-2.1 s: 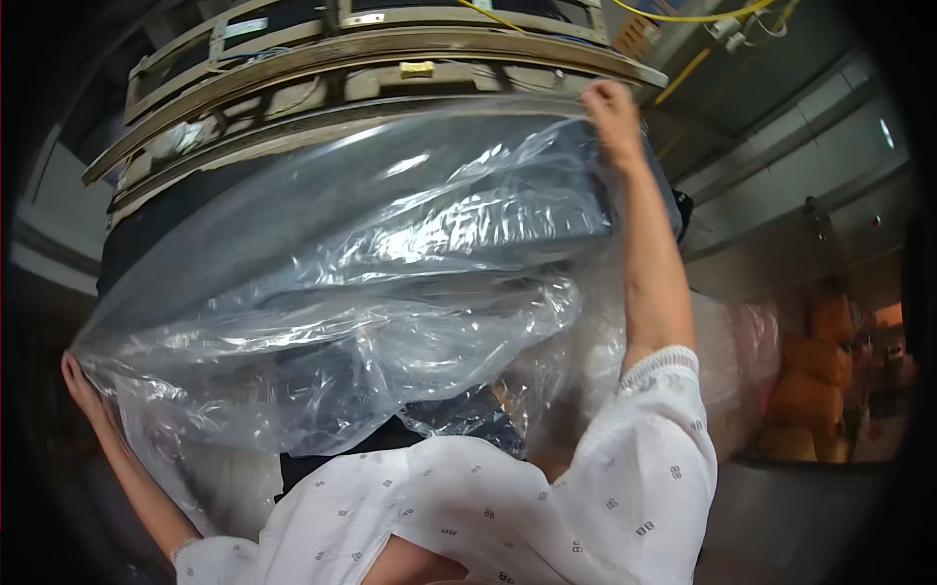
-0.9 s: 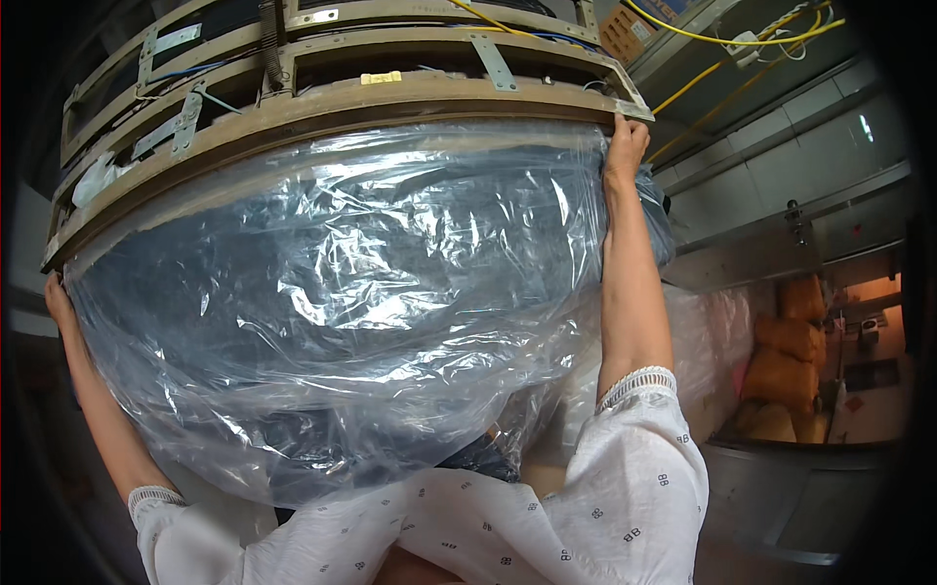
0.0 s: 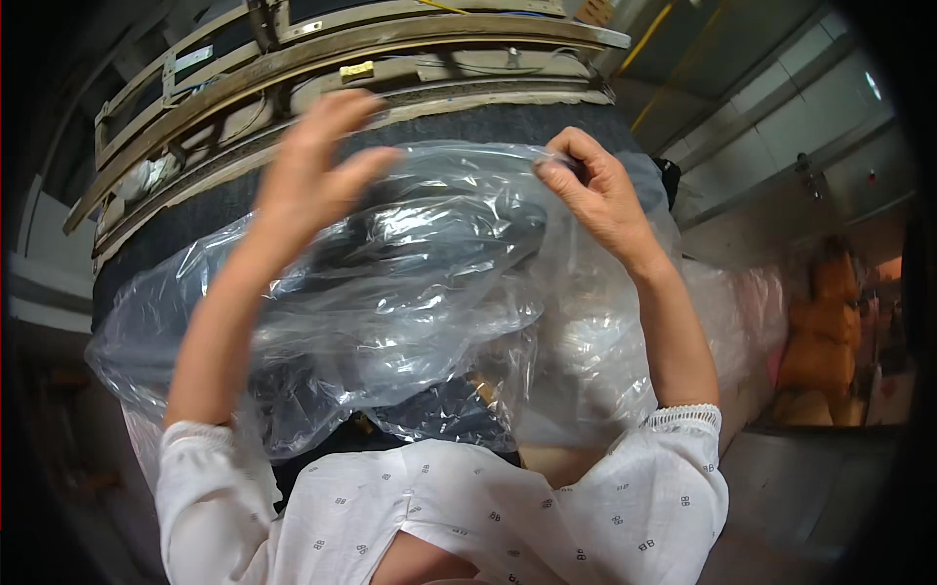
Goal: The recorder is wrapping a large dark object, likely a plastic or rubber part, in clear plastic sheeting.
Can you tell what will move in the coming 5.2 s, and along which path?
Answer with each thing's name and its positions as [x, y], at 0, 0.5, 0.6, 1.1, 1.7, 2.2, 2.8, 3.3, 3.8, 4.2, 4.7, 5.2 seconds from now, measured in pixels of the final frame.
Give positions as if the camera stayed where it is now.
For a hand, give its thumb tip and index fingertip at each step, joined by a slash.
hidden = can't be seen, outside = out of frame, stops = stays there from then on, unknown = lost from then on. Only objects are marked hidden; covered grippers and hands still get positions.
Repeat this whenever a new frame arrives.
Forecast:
large clear plastic sheet: [373, 300] [447, 328] [455, 327] [442, 291] [333, 302] [253, 331] [280, 339] [352, 318] [348, 309] [329, 312] [342, 332] [332, 294]
left hand: [368, 151]/[364, 120] [175, 235]/[179, 233] [117, 289]/[122, 289] [106, 389]/[110, 391] [121, 267]/[120, 265] [118, 267]/[120, 266] [118, 263]/[118, 261] [104, 327]/[103, 323] [103, 327]/[100, 320] [85, 360]/[82, 352] [105, 432]/[103, 424] [97, 286]/[99, 283]
right hand: [540, 165]/[551, 172] [695, 363]/[697, 358] [733, 247]/[736, 249] [585, 139]/[596, 126] [532, 68]/[537, 62] [136, 278]/[146, 269] [761, 386]/[713, 125] [586, 270]/[592, 263] [531, 150]/[554, 149] [491, 120]/[503, 119] [483, 112]/[488, 108] [537, 76]/[541, 77]

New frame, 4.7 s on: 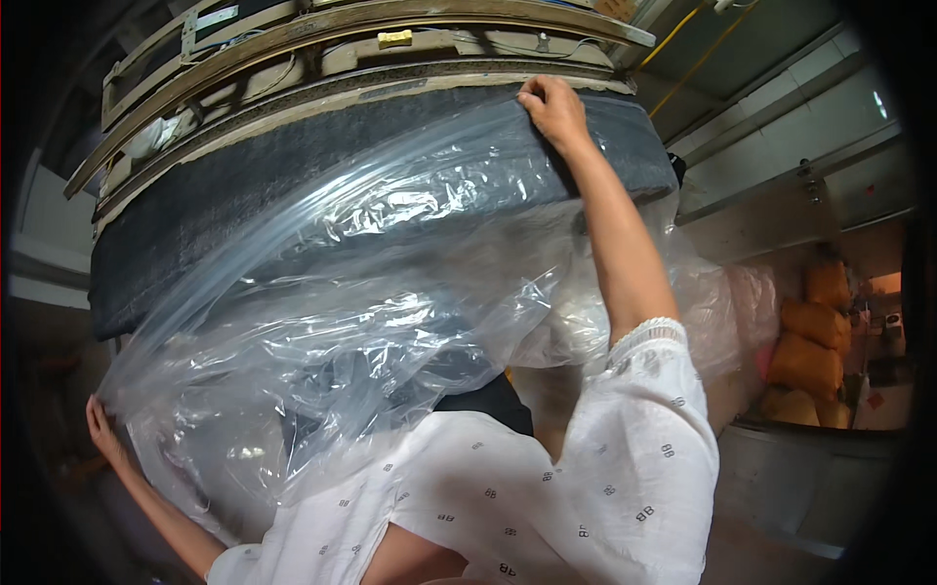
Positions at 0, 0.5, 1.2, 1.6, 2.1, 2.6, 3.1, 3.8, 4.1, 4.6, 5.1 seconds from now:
large clear plastic sheet: [366, 300] [356, 260] [356, 249] [357, 241] [357, 260] [423, 289] [480, 264] [502, 250] [454, 273] [485, 250] [432, 253]
left hand: [94, 405]/[92, 396] [95, 246]/[97, 244] [88, 227]/[89, 232] [103, 221]/[107, 220] [41, 378]/[42, 369] [190, 200]/[188, 181] [512, 159]/[506, 137] [508, 138]/[508, 131] [283, 96]/[274, 90] [82, 274]/[81, 275] [79, 291]/[74, 290]
right hand: [523, 96]/[528, 93] [574, 69]/[577, 70] [582, 66]/[594, 73] [593, 57]/[598, 66] [497, 116]/[493, 113] [510, 171]/[514, 144] [532, 206]/[517, 170] [585, 144]/[587, 133] [545, 259]/[561, 244] [754, 142]/[754, 138] [623, 114]/[631, 101]

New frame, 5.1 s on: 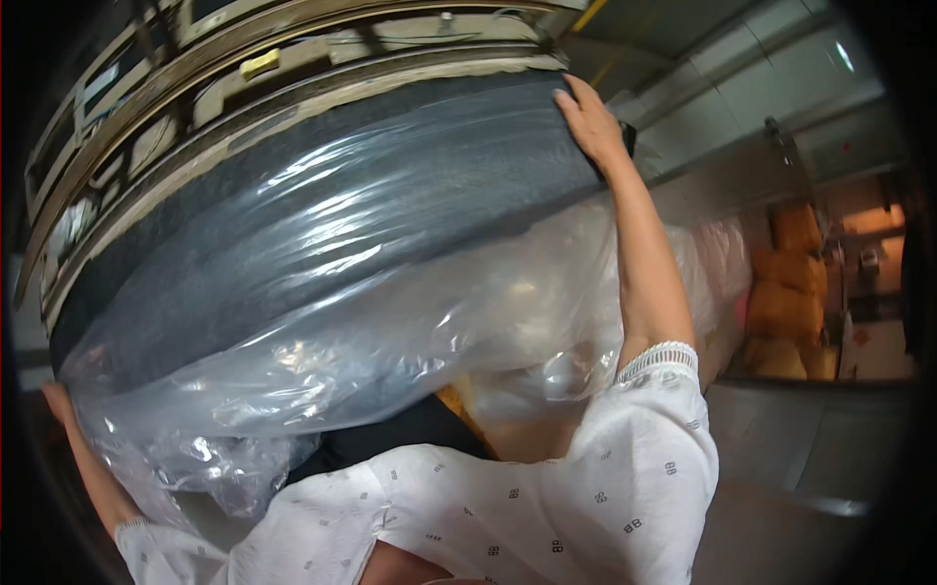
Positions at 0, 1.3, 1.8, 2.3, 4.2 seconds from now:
large clear plastic sheet: [359, 285] [216, 411] [269, 407] [310, 367] [228, 334]
left hand: [50, 373]/[46, 373] [43, 323]/[43, 325] [43, 334]/[45, 332] [43, 335]/[43, 332] unknown
right hand: [560, 94]/[571, 77] [707, 327]/[671, 296] [829, 332]/[853, 296] [823, 310]/[837, 290] outside

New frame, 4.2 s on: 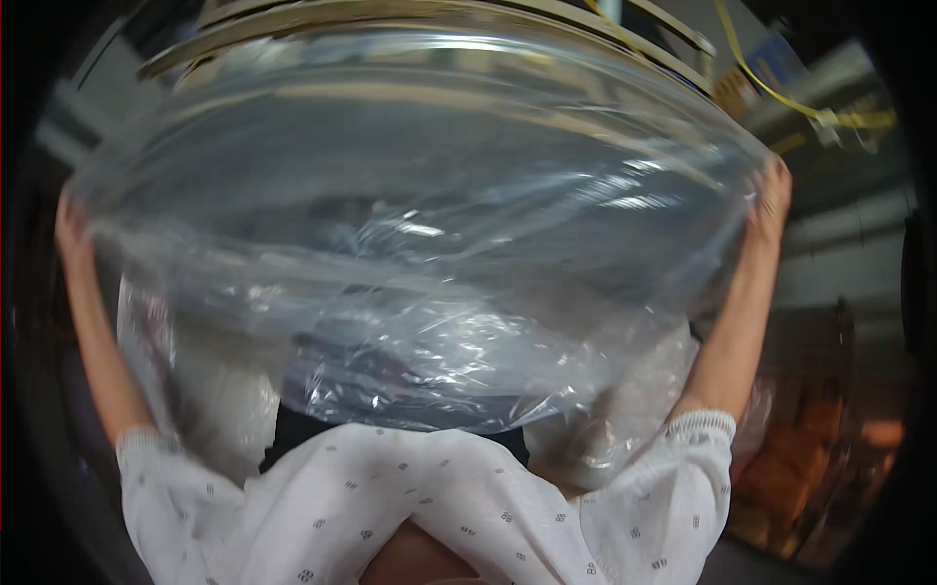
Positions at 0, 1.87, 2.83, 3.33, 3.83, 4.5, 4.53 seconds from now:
large clear plastic sheet: [425, 241] [457, 257] [520, 297] [540, 272] [488, 295] [405, 239] [407, 238]
left hand: [78, 192]/[79, 180] [154, 122]/[146, 120] [402, 160]/[406, 145] [391, 171]/[385, 175] [223, 328]/[221, 329] [213, 113]/[219, 110] [220, 105]/[226, 103]
right hand: [769, 156]/[766, 154] [685, 358]/[690, 354] [652, 339]/[645, 339] [714, 201]/[720, 204] [631, 179]/[642, 181] [624, 127]/[627, 128] [625, 126]/[628, 128]

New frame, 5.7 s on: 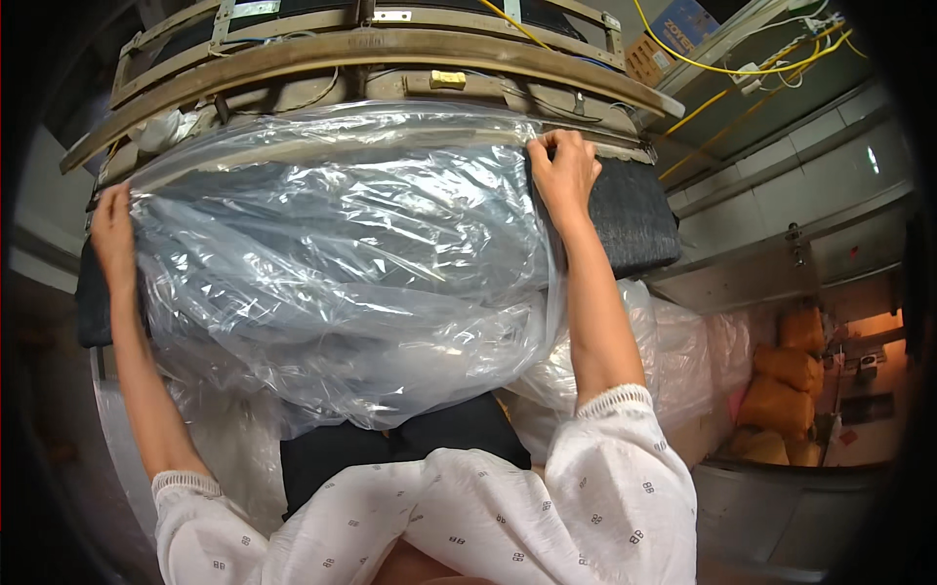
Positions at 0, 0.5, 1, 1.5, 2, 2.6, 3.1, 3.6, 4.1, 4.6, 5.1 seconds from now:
large clear plastic sheet: [351, 263] [375, 343] [415, 372] [430, 397] [381, 401] [328, 414] [468, 312] [391, 305] [334, 311] [301, 306] [320, 312]
left hand: [122, 191]/[126, 191] [139, 282]/[133, 262] [484, 298]/[493, 288] [478, 325]/[499, 312] [425, 409]/[456, 393] unknown
right hand: [544, 137]/[555, 145] [512, 262]/[506, 263] [526, 351]/[520, 346] [522, 333]/[499, 329] [473, 377]/[435, 357] [731, 291]/[724, 275] [682, 211]/[682, 200] [659, 177]/[648, 175] [503, 402]/[491, 419] [416, 386]/[404, 382] [567, 378]/[549, 368]

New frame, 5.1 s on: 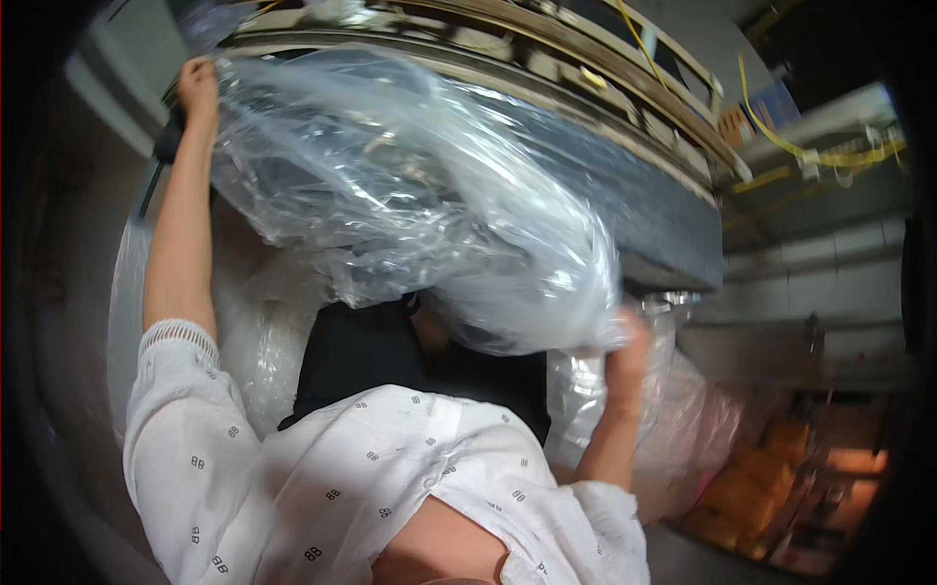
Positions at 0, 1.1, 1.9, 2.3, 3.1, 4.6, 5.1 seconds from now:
large clear plastic sheet: [439, 205] [542, 284] [500, 245] [424, 270] [484, 263] [422, 188] [496, 162]
left hand: [207, 63]/[208, 59] [229, 57]/[229, 55] [119, 150]/[115, 147] [101, 154]/[95, 151] [52, 264]/[54, 254] [208, 50]/[204, 53] [116, 80]/[118, 75]
right hand: [617, 331]/[604, 321] [732, 374]/[736, 372] [710, 239]/[725, 238] [673, 226]/[685, 220] [654, 198]/[659, 194] [720, 196]/[721, 204] [687, 183]/[688, 184]

